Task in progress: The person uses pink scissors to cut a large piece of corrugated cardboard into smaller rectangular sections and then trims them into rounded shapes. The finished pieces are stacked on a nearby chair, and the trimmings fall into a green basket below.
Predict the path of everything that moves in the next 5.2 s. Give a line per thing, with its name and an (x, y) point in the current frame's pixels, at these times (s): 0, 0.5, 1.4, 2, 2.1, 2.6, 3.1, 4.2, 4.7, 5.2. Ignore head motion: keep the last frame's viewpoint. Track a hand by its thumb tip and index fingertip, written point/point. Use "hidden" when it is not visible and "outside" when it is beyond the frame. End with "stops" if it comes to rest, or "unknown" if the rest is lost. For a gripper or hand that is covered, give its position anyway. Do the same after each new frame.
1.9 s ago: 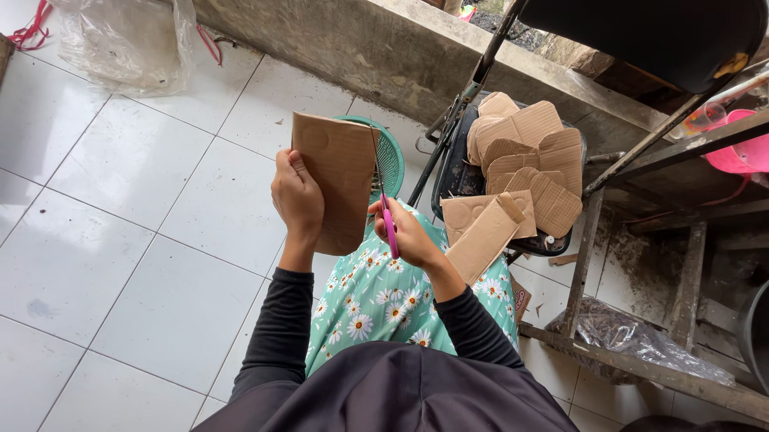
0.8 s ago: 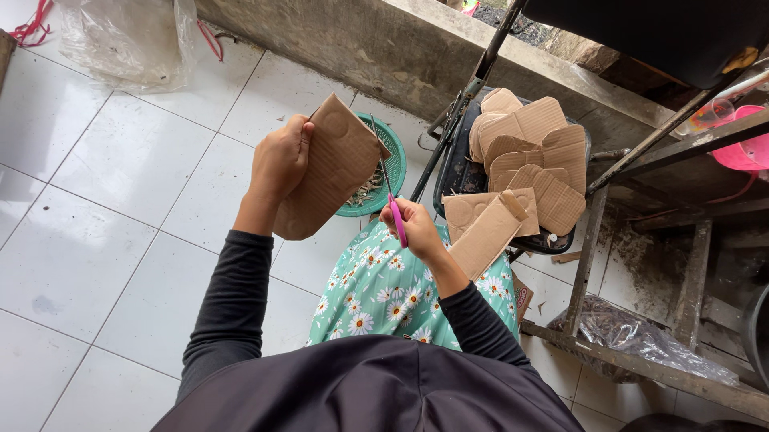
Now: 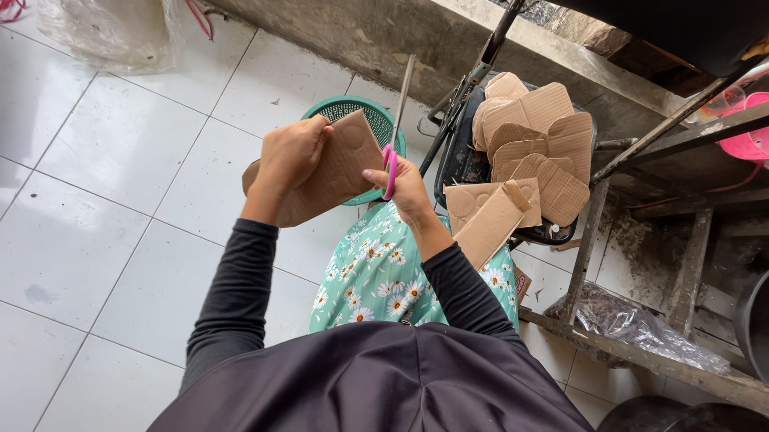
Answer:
pink-handled scissors: (392, 149) (409, 166) (394, 202) (397, 198) (394, 201) (392, 198) (397, 199) (408, 193) (388, 193) (377, 190)
rounded cardboard piece: (327, 172) (327, 146) (321, 146) (318, 148) (319, 147) (314, 146) (317, 149) (311, 122) (288, 95) (298, 108)
left hand: (328, 128)/(321, 131) (353, 170)/(355, 163) (343, 173)/(344, 168) (343, 175)/(343, 171) (342, 174)/(344, 168) (341, 175)/(342, 168) (348, 178)/(346, 170) (333, 169)/(316, 140) (282, 135)/(271, 117) (274, 139)/(275, 128)
right hand: (365, 173)/(371, 166) (379, 177)/(385, 179) (377, 224)/(380, 214) (384, 224)/(387, 220) (378, 231)/(384, 222) (381, 222)/(385, 227) (384, 217)/(388, 225) (401, 212)/(399, 219) (377, 208)/(383, 217) (370, 208)/(374, 208)

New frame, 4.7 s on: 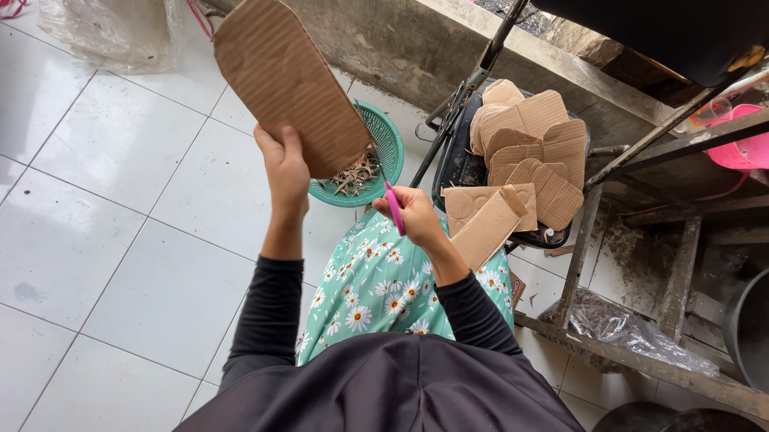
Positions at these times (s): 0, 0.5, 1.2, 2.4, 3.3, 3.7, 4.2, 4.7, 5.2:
pink-handled scissors: (387, 187) (376, 184) (416, 191) (543, 289) (446, 245) (383, 202) (378, 192) (381, 188) (411, 165)
rounded cardboard piece: (292, 86) (301, 100) (302, 121) (534, 168) stops
dented cardboard piece with a small hole: (470, 204) (470, 204) (470, 204) (487, 192) (404, 115) (303, 140) (294, 128) (301, 125) (350, 146)
left hand: (284, 126)/(274, 110) (277, 130)/(277, 120) (287, 150)/(283, 143) (473, 189)/(472, 176) (416, 175)/(400, 163) (358, 180)/(333, 177) (346, 180)/(315, 165) (342, 183)/(318, 168) (342, 197)/(338, 177)
right hand: (375, 202)/(381, 212) (369, 202)/(372, 202) (403, 205)/(395, 207) (527, 296)/(512, 284) (430, 262)/(427, 249) (382, 216)/(371, 224) (374, 202)/(368, 215) (376, 204)/(375, 215) (381, 192)/(388, 182)

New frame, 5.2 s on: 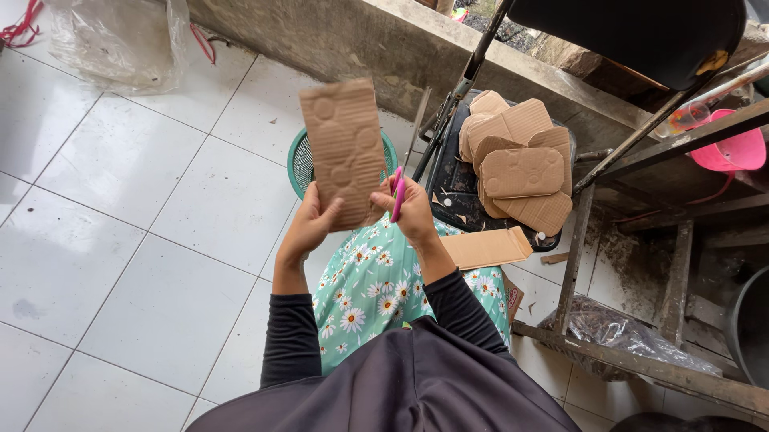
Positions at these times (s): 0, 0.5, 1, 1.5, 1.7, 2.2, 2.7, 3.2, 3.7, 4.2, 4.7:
pink-handled scissors: (404, 168) (375, 203) (381, 203) (393, 194) (409, 163) (407, 179) (387, 197) (389, 198) (382, 201) (403, 171) (381, 195)
dented cardboard piece with a small hole: (345, 152) (321, 195) (330, 192) (322, 184) (335, 198) (315, 152) (306, 142) (305, 136) (297, 122) (338, 154) (332, 186)
left hand: (339, 200)/(334, 181) (279, 168)/(289, 177) (290, 163)/(299, 172) (307, 145)/(307, 151) (339, 160)/(333, 164) (356, 179)/(350, 166) (342, 182)/(320, 164) (341, 185)/(317, 157) (320, 184)/(297, 147) (334, 211)/(321, 164) (291, 170)/(298, 181)
right hand: (375, 194)/(382, 185) (368, 230)/(363, 220) (370, 220)/(375, 226) (383, 205)/(378, 211) (379, 197)/(384, 188) (381, 190)/(383, 189) (373, 217)/(375, 216) (379, 209)/(378, 215) (376, 214)/(377, 222) (377, 199)/(380, 193) (372, 217)/(365, 211)

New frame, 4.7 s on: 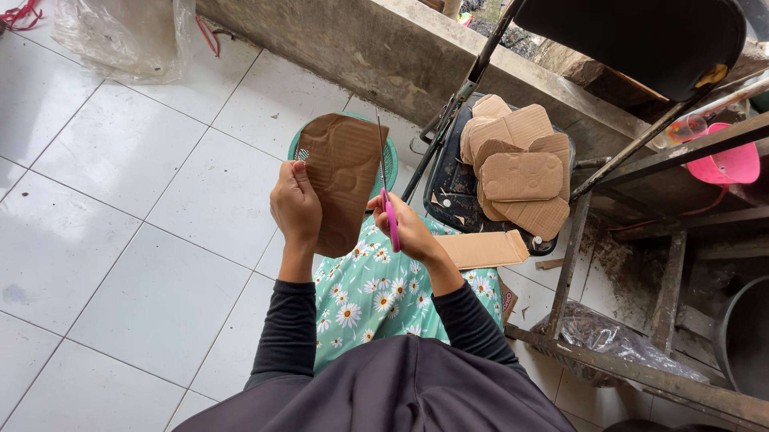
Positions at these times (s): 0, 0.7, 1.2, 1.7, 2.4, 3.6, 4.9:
dented cardboard piece with a small hole: (339, 180) (338, 177) (319, 178) (317, 179) (321, 184) (310, 151) (324, 157)
left hand: (299, 162)/(304, 174) (303, 152)/(301, 163) (295, 139)/(288, 151) (297, 141)/(288, 154) (303, 148)/(294, 160) (334, 171)/(340, 170) (352, 186)/(352, 182)
right hand: (376, 214)/(369, 208) (382, 208)/(380, 214) (383, 207)/(387, 216) (385, 217)/(392, 210) (388, 209)/(392, 215) (375, 198)/(360, 195) (388, 209)/(370, 211)

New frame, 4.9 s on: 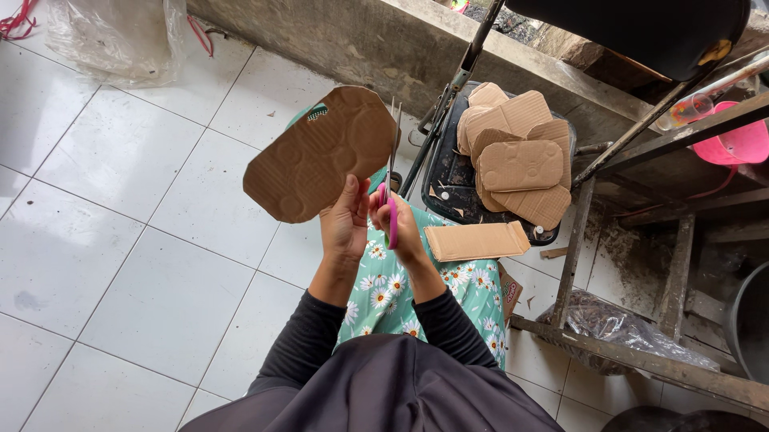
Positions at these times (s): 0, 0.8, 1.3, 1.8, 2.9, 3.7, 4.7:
pink-handled scissors: (389, 184) (392, 188) (380, 176) (372, 166) (365, 158) (373, 168) (378, 168)
dented cardboard piece with a small hole: (320, 154) (299, 133) (291, 136) (278, 112) (250, 101) (286, 120) (290, 119)
left hand: (348, 182)/(349, 178) (325, 170)/(327, 164) (357, 160)/(355, 155) (332, 157)/(330, 147) (296, 122)/(308, 126) (340, 146)/(347, 149) (336, 165)/(338, 173)
right hand: (385, 204)/(368, 207) (380, 200)/(382, 212) (374, 188)/(368, 201) (367, 175)/(365, 194) (349, 171)/(353, 175) (363, 178)/(363, 189) (369, 176)/(371, 192)

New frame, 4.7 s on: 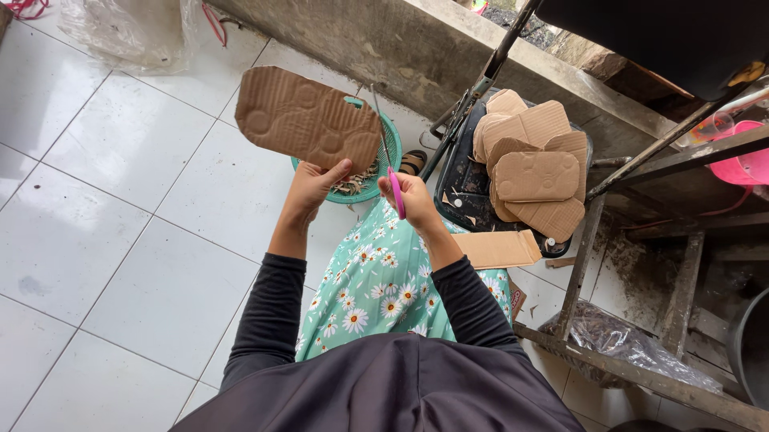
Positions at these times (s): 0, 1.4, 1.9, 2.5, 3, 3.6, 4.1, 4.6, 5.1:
pink-handled scissors: (392, 170) (549, 320) outside outside (500, 318) (480, 304) (505, 316) (572, 355) (634, 352)
dented cardboard piece with a small hole: (308, 119) (623, 169) stops
narrow folded cardboard strip: (493, 250) (559, 217) outside hidden hidden hidden hidden outside hidden
large cardboard sheet with a printed side: (517, 296) (517, 296) (517, 296) (517, 296) (517, 296) (522, 276) (547, 255) (618, 263) (448, 216)
left hand: (349, 165)/(350, 173) (515, 216)/(514, 198) (676, 273)/(694, 243) (552, 260)/(558, 247) (481, 273)/(478, 270) (491, 278)/(485, 277) (536, 273)/(532, 273) (519, 300)/(573, 305) (383, 262)/(424, 272)
right hand: (383, 178)/(383, 194) (533, 315)/(526, 312) (753, 354)/outside (762, 407)/outside (485, 309)/(488, 317) (471, 309)/(468, 321) (497, 304)/(491, 315) (572, 337)/(556, 328) (620, 354)/(591, 341)

